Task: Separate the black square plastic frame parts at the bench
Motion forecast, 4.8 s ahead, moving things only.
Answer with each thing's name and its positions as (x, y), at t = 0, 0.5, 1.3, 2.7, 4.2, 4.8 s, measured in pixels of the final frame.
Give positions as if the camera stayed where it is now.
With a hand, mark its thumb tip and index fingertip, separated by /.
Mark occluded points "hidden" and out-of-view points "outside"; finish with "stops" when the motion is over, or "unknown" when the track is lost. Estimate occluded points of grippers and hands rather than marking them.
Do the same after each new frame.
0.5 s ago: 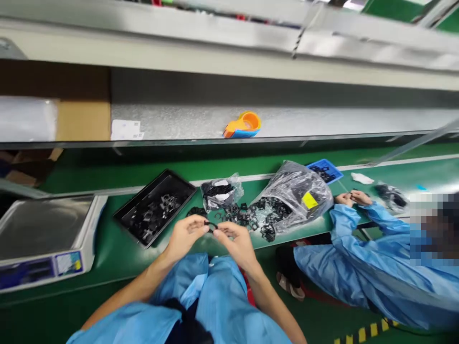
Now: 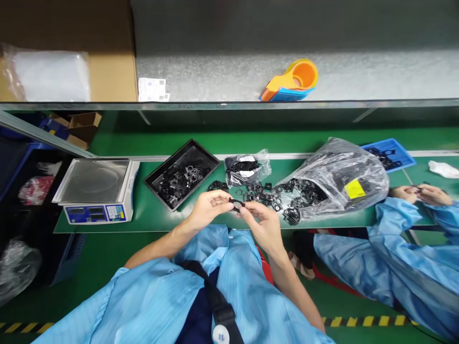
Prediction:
small black square plastic frame part: (237, 204) (238, 206) (235, 211) (235, 208) (224, 218) (169, 182)
left hand: (235, 204)/(231, 201) (237, 206)/(232, 204) (233, 218)/(232, 211) (231, 210)/(229, 207) (224, 216)/(221, 215) (176, 179)/(176, 180)
right hand: (238, 206)/(235, 208) (240, 208)/(236, 213) (237, 209)/(233, 216) (237, 208)/(233, 210) (227, 217)/(226, 217) (228, 196)/(231, 192)

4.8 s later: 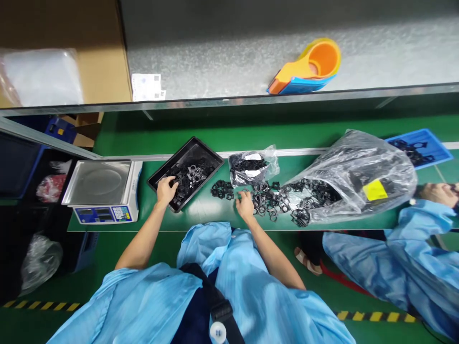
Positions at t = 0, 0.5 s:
left hand: (179, 180)/(179, 180) (228, 205)/(236, 202)

